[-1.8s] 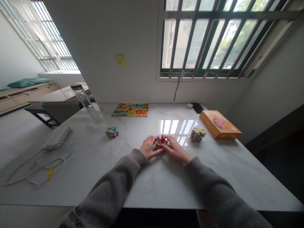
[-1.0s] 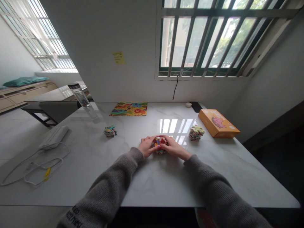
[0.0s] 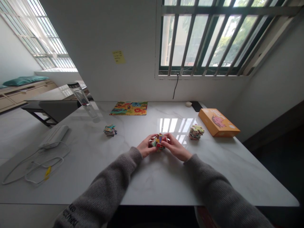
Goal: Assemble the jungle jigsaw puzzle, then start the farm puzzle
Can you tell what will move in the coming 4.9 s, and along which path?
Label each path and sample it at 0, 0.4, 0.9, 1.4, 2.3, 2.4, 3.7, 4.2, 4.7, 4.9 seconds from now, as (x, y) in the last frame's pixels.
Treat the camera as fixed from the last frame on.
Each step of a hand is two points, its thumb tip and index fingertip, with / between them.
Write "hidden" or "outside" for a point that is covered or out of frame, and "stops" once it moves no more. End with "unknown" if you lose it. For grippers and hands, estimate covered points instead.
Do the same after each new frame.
stack of farm puzzle pieces: (159, 142) (158, 138) (160, 139) (160, 138) (160, 139) (159, 138) (157, 143) (159, 140) (158, 141) (156, 148)
left hand: (160, 149)/(158, 135) (154, 143)/(154, 132) (157, 144)/(154, 134) (158, 145)/(154, 132) (156, 141)/(153, 135) (155, 140)/(151, 134) (157, 150)/(157, 135) (158, 146)/(157, 134) (158, 145)/(156, 133) (155, 149)/(156, 137)
right hand: (162, 142)/(163, 139) (167, 136)/(167, 136) (168, 135)/(169, 135) (168, 134)/(170, 134) (168, 134)/(168, 135) (168, 134)/(168, 135) (161, 146)/(155, 135) (161, 144)/(159, 131) (161, 143)/(158, 133) (158, 147)/(154, 142)

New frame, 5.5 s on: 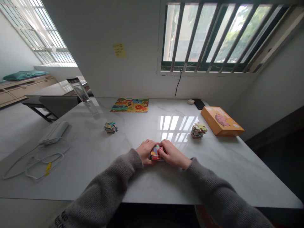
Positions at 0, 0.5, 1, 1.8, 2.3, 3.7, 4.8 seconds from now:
stack of farm puzzle pieces: (156, 154) (155, 163) (153, 172) stops
red and purple puzzle piece: hidden (155, 161) (154, 160) (155, 142) (159, 140) (148, 138) (151, 144)
left hand: (156, 161)/(160, 146) (154, 174)/(156, 152) (153, 167)/(155, 153) (157, 149)/(156, 137) (154, 141)/(155, 134) (145, 141)/(145, 134) (148, 145)/(148, 136)
right hand: (159, 149)/(160, 151) (163, 144)/(161, 146) (163, 144)/(159, 143) (166, 148)/(162, 151) (159, 139)/(161, 138) (156, 164)/(153, 160) (153, 166)/(149, 158)

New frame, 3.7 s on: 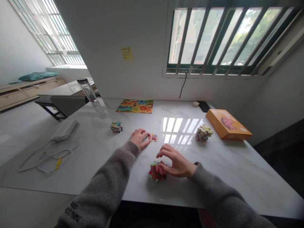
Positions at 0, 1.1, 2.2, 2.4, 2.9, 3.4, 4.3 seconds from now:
red and purple puzzle piece: (153, 138) (156, 144) (156, 144) (156, 144) (156, 144) (156, 144) hidden
pink pig puzzle piece: (157, 170) (158, 166) (160, 146) (157, 149) (134, 160) stops
red barn window puzzle piece: hidden hidden (158, 169) (158, 169) (158, 169) (158, 170) (154, 143)
left hand: (149, 141)/(150, 135) (152, 146)/(153, 136) (159, 152)/(161, 139) (153, 154)/(154, 142) (130, 163)/(131, 154) (156, 177)/(156, 164) (151, 145)/(153, 143)
right hand: (161, 164)/(158, 160) (158, 166)/(154, 158) (165, 143)/(164, 137) (164, 144)/(163, 138) (162, 151)/(158, 150) (164, 147)/(160, 146) (160, 171)/(158, 162)

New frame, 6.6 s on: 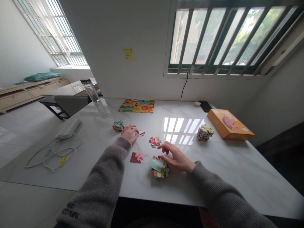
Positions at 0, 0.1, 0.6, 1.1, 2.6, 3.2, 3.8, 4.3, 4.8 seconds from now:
red barn window puzzle piece: (155, 142) (155, 142) (155, 142) (155, 142) (157, 143) (156, 142) (155, 142) (156, 147) (164, 139)
pale blue puzzle piece with red roof: (140, 134) (140, 134) (140, 134) (140, 134) (140, 134) (140, 134) (143, 134) (146, 136) (147, 136)
pale blue sky puzzle piece: (158, 163) (158, 164) (161, 149) (160, 142) (178, 135) stops
left hand: (137, 135)/(138, 134) (141, 135)/(142, 134) (157, 142)/(158, 140) (159, 143)/(161, 138) (154, 148)/(156, 143) (153, 145)/(156, 141) (141, 136)/(144, 134) (144, 137)/(147, 136) (145, 139)/(148, 137)
right hand: (161, 157)/(158, 150) (159, 164)/(155, 153) (163, 146)/(165, 149) (162, 147)/(167, 152) (181, 137)/(178, 136) (163, 147)/(159, 143) (159, 146)/(158, 143) (161, 153)/(158, 147) (168, 143)/(165, 138)

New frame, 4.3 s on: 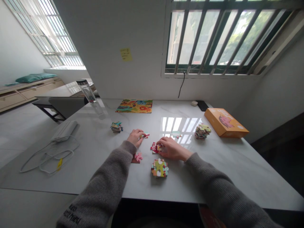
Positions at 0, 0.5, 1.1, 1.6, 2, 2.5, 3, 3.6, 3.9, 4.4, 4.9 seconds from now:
red and purple puzzle piece: (156, 149) (157, 147) (156, 147) (155, 146) (155, 147) (155, 147) (155, 146) (147, 140) (147, 140) (153, 147) (154, 148)
red barn window puzzle piece: (155, 147) (162, 138) (162, 136) (162, 136) (163, 138) (162, 137) stops
left hand: (142, 137)/(145, 136) (143, 139)/(147, 137) (144, 140)/(148, 137) (143, 139)/(148, 135) (144, 139)/(147, 137) (148, 140)/(149, 140) (141, 138)/(144, 137) (140, 139)/(146, 137) (141, 139)/(146, 137) (142, 139)/(146, 138) (152, 151)/(154, 145)
right hand: (160, 153)/(157, 146) (166, 142)/(164, 138) (158, 152)/(159, 145) (158, 151)/(158, 144) (164, 143)/(163, 139) (158, 168)/(155, 158) (158, 150)/(159, 144) (150, 144)/(150, 138) (150, 144)/(151, 138) (160, 150)/(159, 146) (164, 139)/(162, 131)

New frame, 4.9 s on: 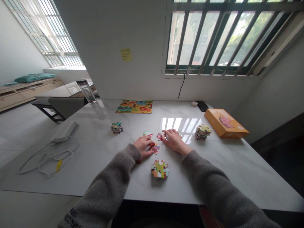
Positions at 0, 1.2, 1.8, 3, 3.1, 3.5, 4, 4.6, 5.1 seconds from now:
red and purple puzzle piece: (155, 149) (158, 150) (158, 150) (158, 150) (158, 150) (159, 146) (157, 147) (146, 146) (146, 145)
red barn window puzzle piece: (161, 137) (152, 137) (147, 138) stops
left hand: (152, 152)/(154, 145) (150, 143)/(150, 134) (142, 137)/(146, 136) (147, 142)/(149, 136) (147, 141)/(148, 135) (141, 135)/(145, 133) (141, 137)/(145, 135) (141, 139)/(145, 141) (141, 140)/(145, 141)
right hand: (164, 139)/(162, 132) (158, 143)/(155, 136) (150, 143)/(148, 139) (160, 146)/(160, 141) (159, 152)/(159, 142) (162, 151)/(159, 141) (161, 151)/(155, 141) (151, 150)/(147, 147) (149, 151)/(147, 147)

